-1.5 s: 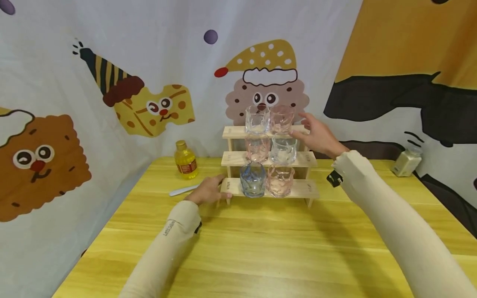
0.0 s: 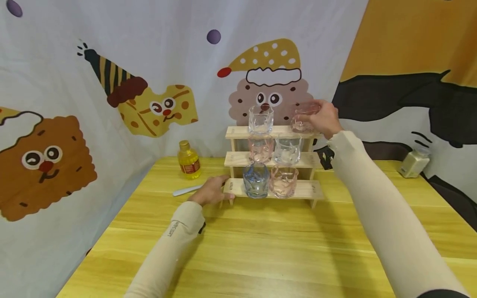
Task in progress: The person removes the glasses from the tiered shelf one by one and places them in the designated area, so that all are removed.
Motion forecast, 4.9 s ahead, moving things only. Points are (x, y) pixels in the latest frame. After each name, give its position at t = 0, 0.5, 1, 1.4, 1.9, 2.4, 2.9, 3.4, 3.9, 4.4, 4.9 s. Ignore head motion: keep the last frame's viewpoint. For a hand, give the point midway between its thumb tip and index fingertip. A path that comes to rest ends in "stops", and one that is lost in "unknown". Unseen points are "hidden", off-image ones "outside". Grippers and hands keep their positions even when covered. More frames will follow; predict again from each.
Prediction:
pink glass tumbler: (304, 118) (329, 121) (341, 131) (341, 144) (337, 160) (333, 166) (334, 166) (338, 166) stops
right hand: (305, 107) (333, 108) (345, 119) (345, 134) (341, 152) (336, 159) (337, 161) (342, 145) (323, 120) (285, 112) (266, 112)

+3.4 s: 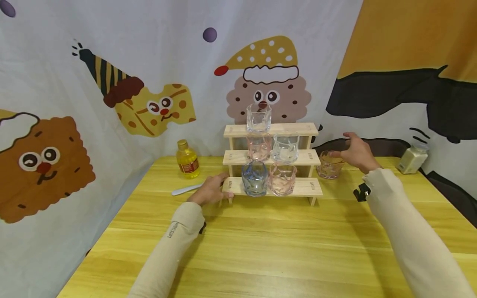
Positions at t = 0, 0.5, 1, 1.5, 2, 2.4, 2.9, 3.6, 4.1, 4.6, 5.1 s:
clear glass tumbler: (259, 118) (259, 118) (259, 118) (259, 118) (259, 118) (259, 117) (264, 110) (285, 112) (315, 126) (340, 148) (362, 165)
right hand: (340, 143) (321, 118) (282, 110) (264, 110) (260, 109) (262, 109) (267, 100) (288, 100) (317, 114) (343, 136) (367, 154)

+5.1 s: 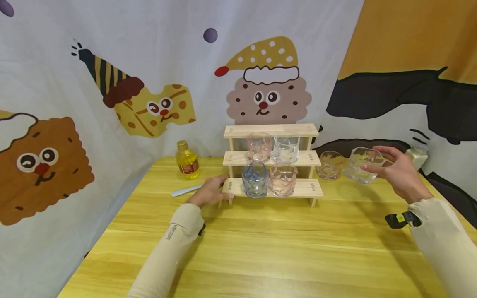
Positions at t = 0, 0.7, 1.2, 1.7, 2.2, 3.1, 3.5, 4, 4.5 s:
clear glass tumbler: (363, 166) (363, 166) (358, 166) (356, 165) (352, 166) stops
right hand: (367, 155) (370, 155) (365, 158) (362, 157) (357, 158) (355, 158) (359, 146) (331, 130) (299, 140)

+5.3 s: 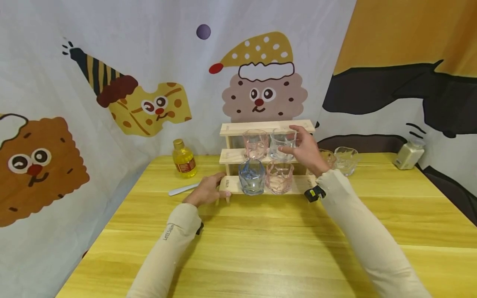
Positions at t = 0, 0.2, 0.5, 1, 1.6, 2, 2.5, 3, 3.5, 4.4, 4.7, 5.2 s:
clear glass tumbler: (282, 145) (286, 145) (301, 145) (339, 142) (378, 149) (385, 155) (376, 165) (373, 163) stops
right hand: (286, 136) (290, 135) (305, 135) (344, 130) (386, 137) (397, 144) (385, 156) (381, 154) (380, 157) (344, 144) (310, 146) (268, 141)

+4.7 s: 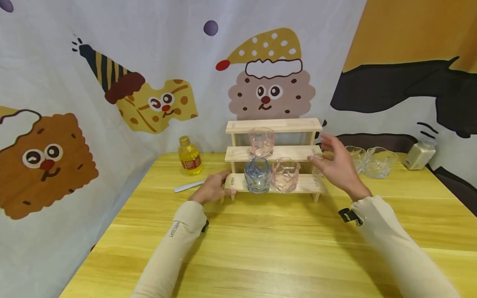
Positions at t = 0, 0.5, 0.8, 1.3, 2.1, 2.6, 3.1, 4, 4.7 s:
pink glass tumbler: (262, 142) (262, 142) (261, 142) (261, 141) (277, 136) (321, 142) (356, 157) (349, 181) (343, 183)
right hand: (317, 145) (274, 139) (263, 134) (260, 133) (274, 126) (319, 131) (356, 145) (347, 173) (342, 176)

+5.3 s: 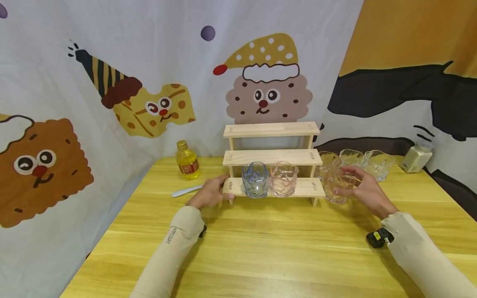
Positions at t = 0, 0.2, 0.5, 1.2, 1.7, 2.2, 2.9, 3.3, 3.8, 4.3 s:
pink glass tumbler: (283, 180) (283, 180) (283, 180) (283, 180) (283, 180) (284, 179) (283, 178) (287, 176) (303, 177) (332, 177)
right hand: (338, 179) (338, 179) (338, 179) (316, 171) (289, 175) (283, 171) (283, 170) (288, 169) (305, 167) (335, 165)

